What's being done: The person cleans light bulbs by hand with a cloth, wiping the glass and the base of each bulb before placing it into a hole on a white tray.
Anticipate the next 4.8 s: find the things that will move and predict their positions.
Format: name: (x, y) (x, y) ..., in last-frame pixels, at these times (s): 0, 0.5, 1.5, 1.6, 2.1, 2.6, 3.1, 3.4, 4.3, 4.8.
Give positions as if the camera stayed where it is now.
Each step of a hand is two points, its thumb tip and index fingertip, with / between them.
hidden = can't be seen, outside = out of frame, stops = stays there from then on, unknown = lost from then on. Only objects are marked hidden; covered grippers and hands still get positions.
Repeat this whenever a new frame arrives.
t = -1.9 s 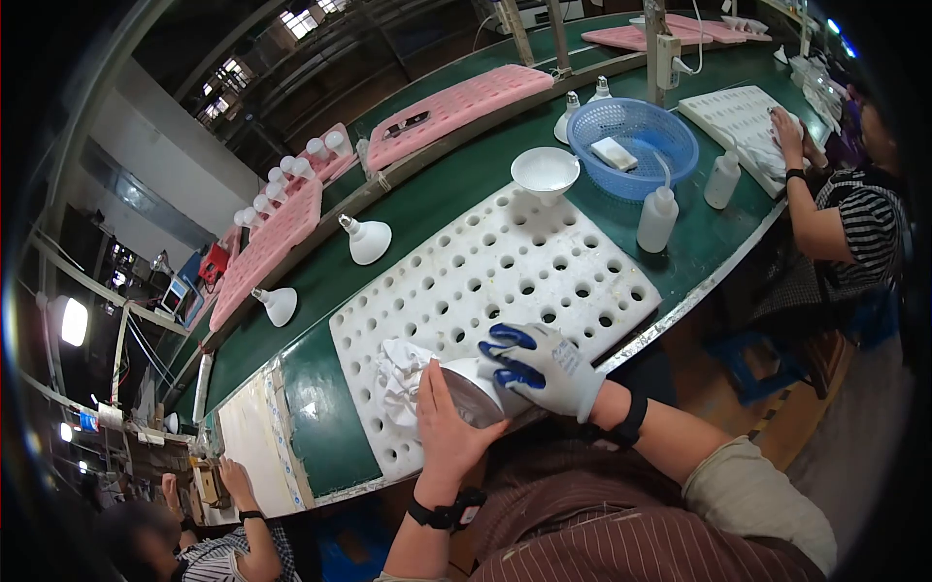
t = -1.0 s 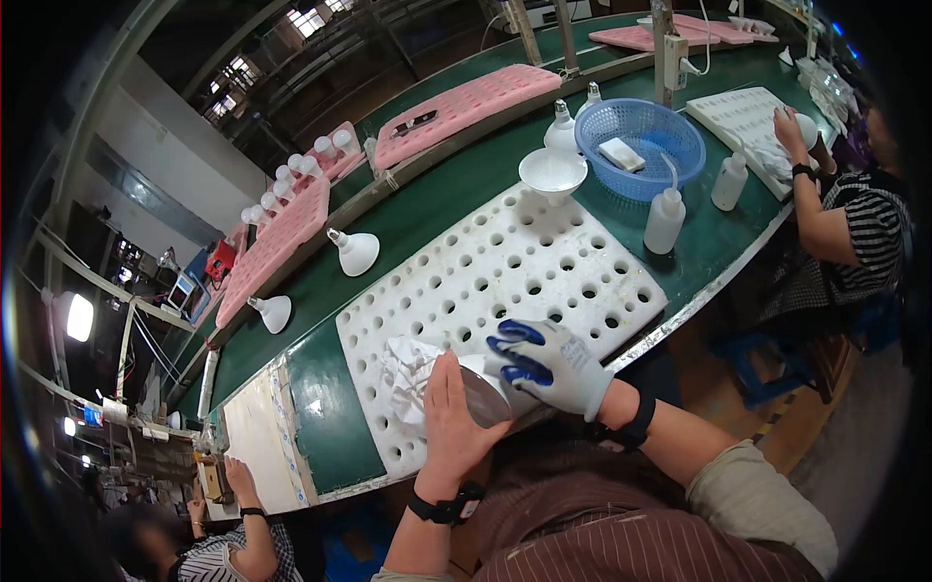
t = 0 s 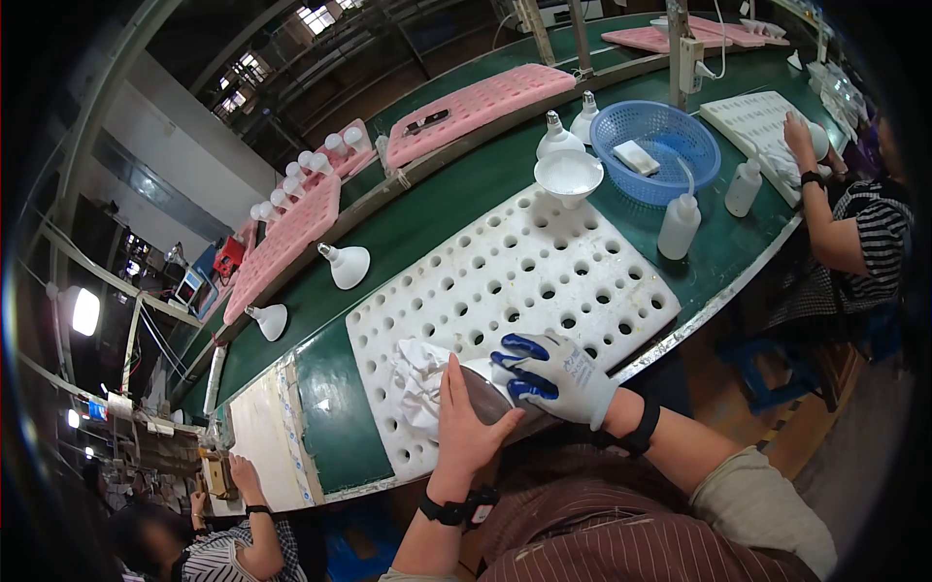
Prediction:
white reflector light bulb: (488, 390) (496, 387) (505, 386) (494, 391) (502, 388) (429, 396) (351, 432) (398, 416) hidden hidden
white wiping cloth: (417, 383) (417, 383) (417, 383) (417, 383) (417, 383) (417, 383) (367, 392) (259, 449) (397, 472) (599, 411)
white sponge block: (504, 377) (518, 362) (525, 357) (504, 376) (509, 365) (528, 324) (546, 284) stops
left hand: (525, 416)/(452, 358) (526, 412)/(460, 354) (529, 417)/(479, 353) (531, 414)/(474, 355) (528, 413)/(474, 353) (407, 430)/(400, 370) (314, 468)/(334, 404) (378, 419)/(375, 393) (492, 374)/(532, 345) (652, 308)/(701, 301)
right hand: (519, 388)/(503, 358) (530, 375)/(515, 344) (536, 371)/(524, 338) (525, 388)/(508, 353) (527, 377)/(513, 347) (519, 314)/(515, 278) (438, 382)/(420, 355) (418, 406)/(387, 377) (466, 448)/(430, 419) (496, 342)/(471, 321)

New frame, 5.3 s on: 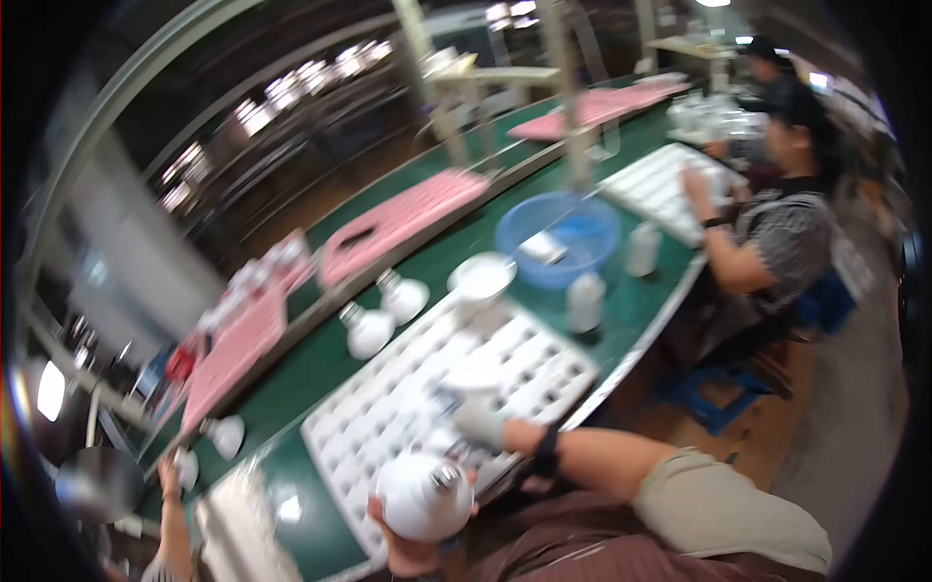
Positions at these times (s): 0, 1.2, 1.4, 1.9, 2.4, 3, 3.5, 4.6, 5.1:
white reflector light bulb: (425, 495) (386, 491) (385, 490) (423, 475) (395, 453) (405, 467) (409, 471) (409, 461) (412, 470)
white wiping cloth: (446, 434) (375, 479) (367, 467) (414, 454) (390, 512) (402, 478) (403, 470) (413, 463) (418, 465)
left hand: (365, 496)/(422, 455) (361, 487)/(376, 479) (348, 489)/(368, 482) (397, 482)/(393, 470) (411, 483)/(420, 465) (388, 489)/(372, 459) (385, 480)/(384, 460) (391, 467)/(379, 443) (386, 469)/(387, 445)
right hand: (447, 433)/(430, 419) (411, 469)/(403, 433) (408, 446)/(401, 423) (434, 438)/(421, 424) (417, 504)/(399, 467) (437, 486)/(423, 455) (442, 481)/(423, 456) (439, 476)/(424, 454) (448, 480)/(428, 456)

